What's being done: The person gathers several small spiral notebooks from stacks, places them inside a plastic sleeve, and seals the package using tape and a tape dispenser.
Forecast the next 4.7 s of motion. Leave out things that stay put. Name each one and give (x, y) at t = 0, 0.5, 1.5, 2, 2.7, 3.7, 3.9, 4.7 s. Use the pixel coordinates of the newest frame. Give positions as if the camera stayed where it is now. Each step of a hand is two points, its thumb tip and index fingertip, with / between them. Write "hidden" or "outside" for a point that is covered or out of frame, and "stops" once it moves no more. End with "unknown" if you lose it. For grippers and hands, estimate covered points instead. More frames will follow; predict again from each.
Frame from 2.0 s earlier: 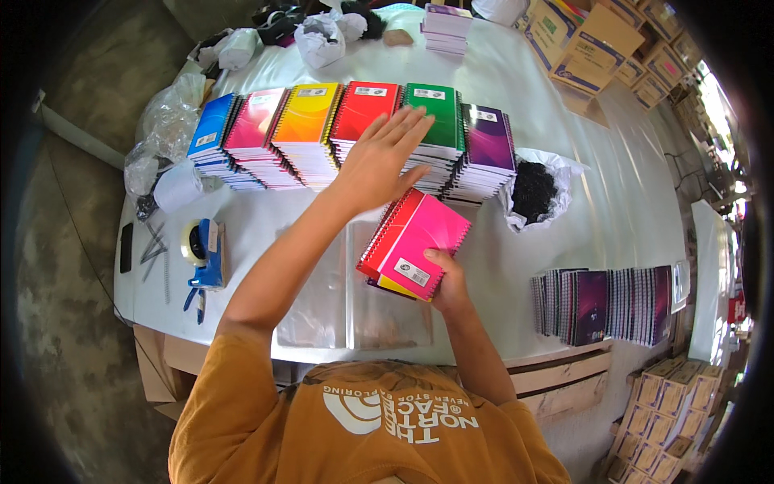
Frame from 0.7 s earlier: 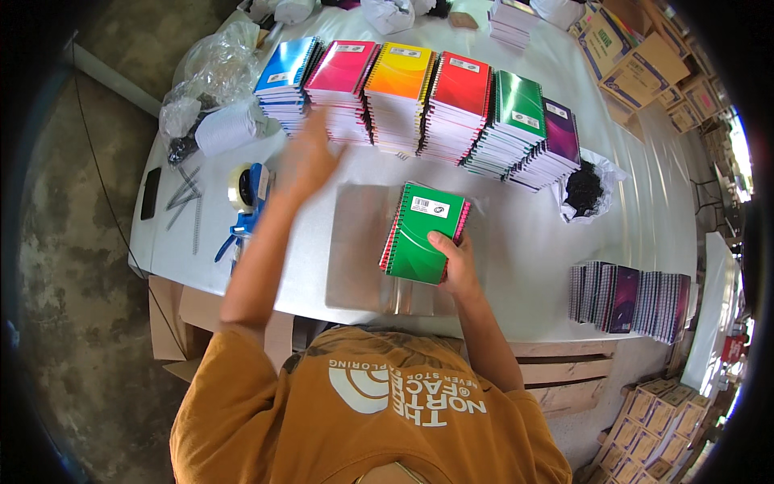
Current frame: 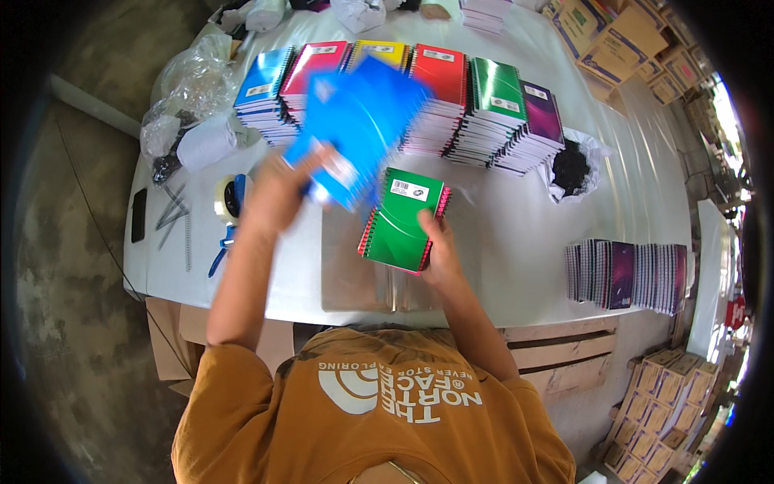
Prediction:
bundle of assorted spiral notebooks: (404, 220) (405, 240) (403, 236) (410, 236) (409, 234) (395, 234) (395, 237) (383, 231)
left hand: (331, 148)/(327, 145) (372, 242)/(358, 214) (402, 271)/(379, 200) (390, 267)/(394, 214) (401, 263)/(387, 219) (399, 247)/(377, 257) (396, 247)/(363, 252) (331, 239)/(314, 221)
right hand: (421, 216)/(411, 203) (424, 241)/(416, 215) (412, 276)/(437, 199) (402, 274)/(428, 202) (400, 274)/(433, 207) (401, 228)/(422, 252) (409, 230)/(428, 253) (448, 244)/(459, 228)

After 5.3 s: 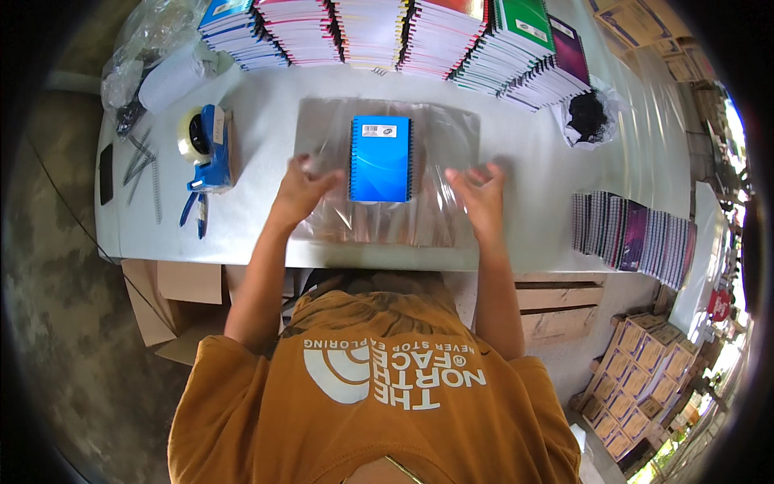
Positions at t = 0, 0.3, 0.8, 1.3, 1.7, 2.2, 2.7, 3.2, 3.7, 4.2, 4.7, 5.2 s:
blue tape dispenser: (208, 148) (208, 148) (208, 148) (208, 148) (208, 148) (250, 132) (245, 142) (251, 135) stops
left hand: (336, 175)/(328, 170) (335, 176)/(332, 181) (390, 193)/(397, 155) (367, 164)/(370, 125) (233, 182)/(194, 178) (232, 144)/(244, 157) (234, 161)/(245, 165) (219, 191)/(219, 195) (372, 169)/(342, 158) (374, 117)/(324, 87) (364, 160)/(345, 126) (407, 216)/(357, 138)
right hand: (455, 169)/(464, 171) (444, 175)/(451, 186) (392, 172)/(392, 181) (387, 180)/(397, 187) (392, 187)/(393, 194) (392, 185)/(386, 134) (391, 184)/(383, 136) (390, 183)/(382, 134) (386, 187)/(381, 137) (386, 171)/(404, 105) (393, 152)/(408, 121) (385, 184)/(407, 143)

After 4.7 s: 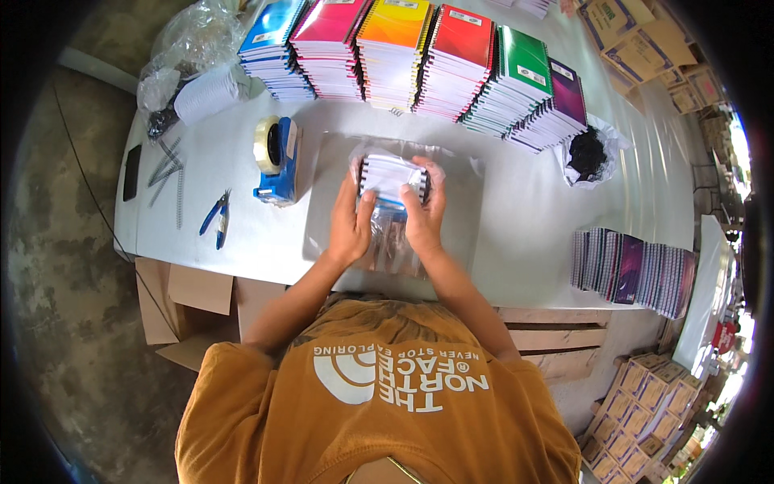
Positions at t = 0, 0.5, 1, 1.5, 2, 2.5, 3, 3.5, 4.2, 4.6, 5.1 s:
left hand: (376, 190)/(361, 159) (411, 242)/(372, 170) (391, 178)/(398, 154) (252, 174)/(246, 173) (258, 213)/(259, 216) (236, 211)/(235, 219) (371, 187)/(377, 212) (375, 201)/(369, 223) (269, 185)/(267, 190) (273, 228)/(276, 231) (397, 202)/(393, 229)
right hand: (402, 184)/(418, 158) (394, 213)/(415, 177) (396, 205)/(397, 181) (391, 205)/(405, 174) (395, 203)/(405, 175) (391, 204)/(398, 175) (394, 206)/(396, 176) (397, 204)/(376, 181) (397, 204)/(399, 171) (399, 206)/(418, 171) (399, 214)/(401, 181)

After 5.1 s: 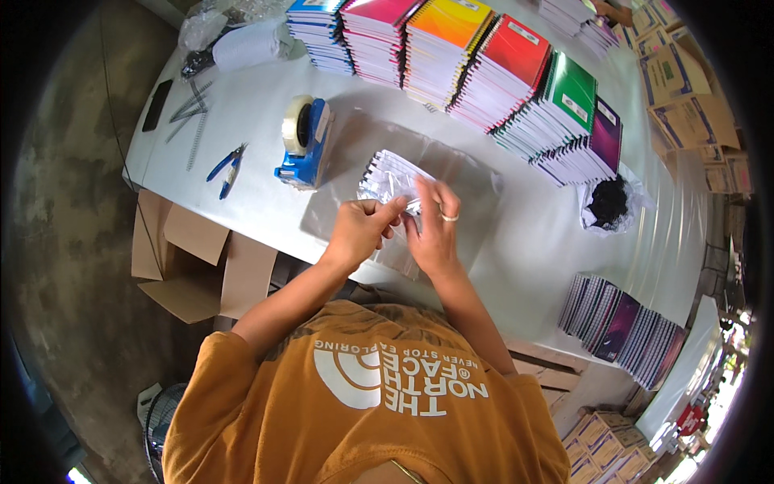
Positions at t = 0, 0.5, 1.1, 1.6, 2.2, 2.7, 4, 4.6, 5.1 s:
bundle of assorted spiral notebooks: (394, 183) (383, 175) (374, 177) (370, 176) (378, 174) (368, 167) (366, 171) (389, 182) (634, 326)
clear plastic sleeve: (392, 191) (376, 188) (374, 182) (370, 176) (378, 174) (368, 167) (366, 171) (389, 182) (634, 326)
blue tape dispenser: (304, 142) (304, 142) (304, 142) (304, 142) (304, 142) (305, 136) (300, 141) (277, 103) (308, 94)
left hand: (407, 196)/(395, 222) (409, 244)/(411, 237) (297, 151)/(309, 110) (381, 210)/(373, 175) (372, 171)/(380, 161) (282, 154)/(278, 156) (367, 196)/(359, 222) (279, 123)/(245, 121) (484, 201)/(489, 163)
right hand: (406, 209)/(416, 177) (379, 186)/(407, 128) (413, 204)/(444, 138) (392, 170)/(409, 143) (377, 194)/(382, 168) (379, 193)/(377, 171) (377, 201)/(370, 169) (397, 202)/(409, 160) (585, 337)/(623, 347)

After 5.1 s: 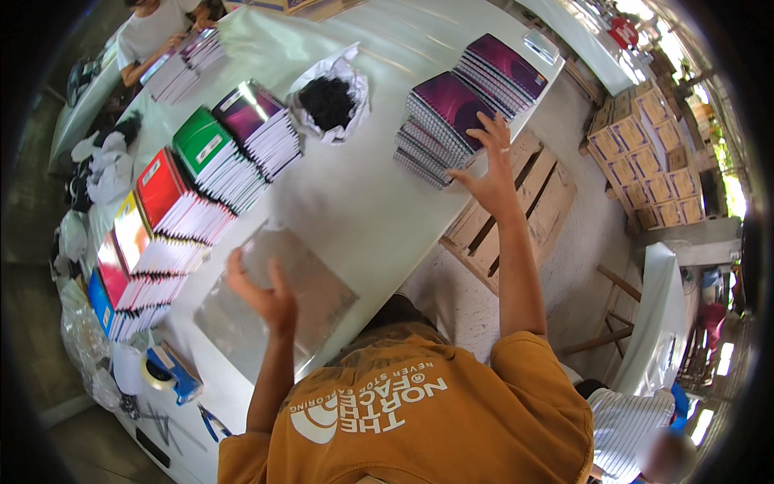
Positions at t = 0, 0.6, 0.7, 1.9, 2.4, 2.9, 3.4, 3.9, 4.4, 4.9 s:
bundle of assorted spiral notebooks: (450, 109) (433, 140) (435, 142) (462, 112) stops
bundle of assorted spiral notebooks: hidden hidden hidden (242, 105) (248, 104) (290, 134) (312, 210) (290, 195) (292, 206) (288, 209)
clear plastic sleeve: (450, 109) (433, 140) (435, 142) (462, 112) stops
left hand: (271, 260)/(237, 251) (391, 94)/(414, 109) (390, 96)/(414, 110) (268, 116)/(261, 111) (218, 155)/(204, 138) (162, 148)/(165, 149) (244, 216)/(260, 185) (161, 204)/(152, 193) (243, 220)/(236, 203) (179, 208)/(163, 197)
right hand: (447, 174)/(472, 127) (490, 156)/(465, 141) (490, 155)/(466, 142) (325, 117)/(318, 111) (256, 108)/(256, 101) (307, 130)/(291, 114) (322, 168)/(288, 198) (298, 183)/(283, 184) (296, 170)/(276, 192) (294, 201)/(279, 201)

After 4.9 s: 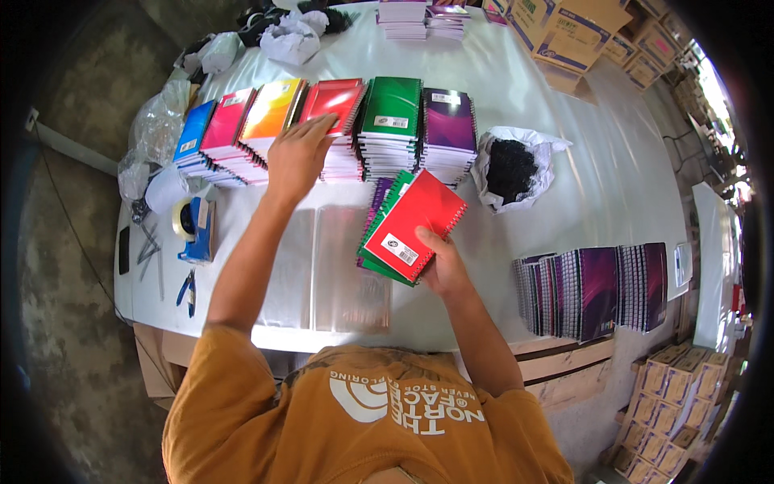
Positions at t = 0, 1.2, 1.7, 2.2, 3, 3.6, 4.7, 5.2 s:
bundle of assorted spiral notebooks: (412, 226) (405, 233) (358, 258) (322, 260) (326, 251) (324, 232) (307, 279) (312, 265)
left hand: (333, 136)/(328, 113) (259, 154)/(255, 133) (224, 151)/(215, 125) (298, 283)/(282, 226) (300, 221)/(280, 186) (286, 257)/(293, 242) (309, 301)/(294, 252) (307, 286)/(301, 273)
right hand: (424, 228)/(411, 211) (425, 222)/(407, 211) (387, 248)/(361, 240) (314, 276)/(325, 232) (323, 251)/(329, 229) (336, 227)/(328, 220) (297, 318)/(320, 251) (304, 274)/(332, 269)

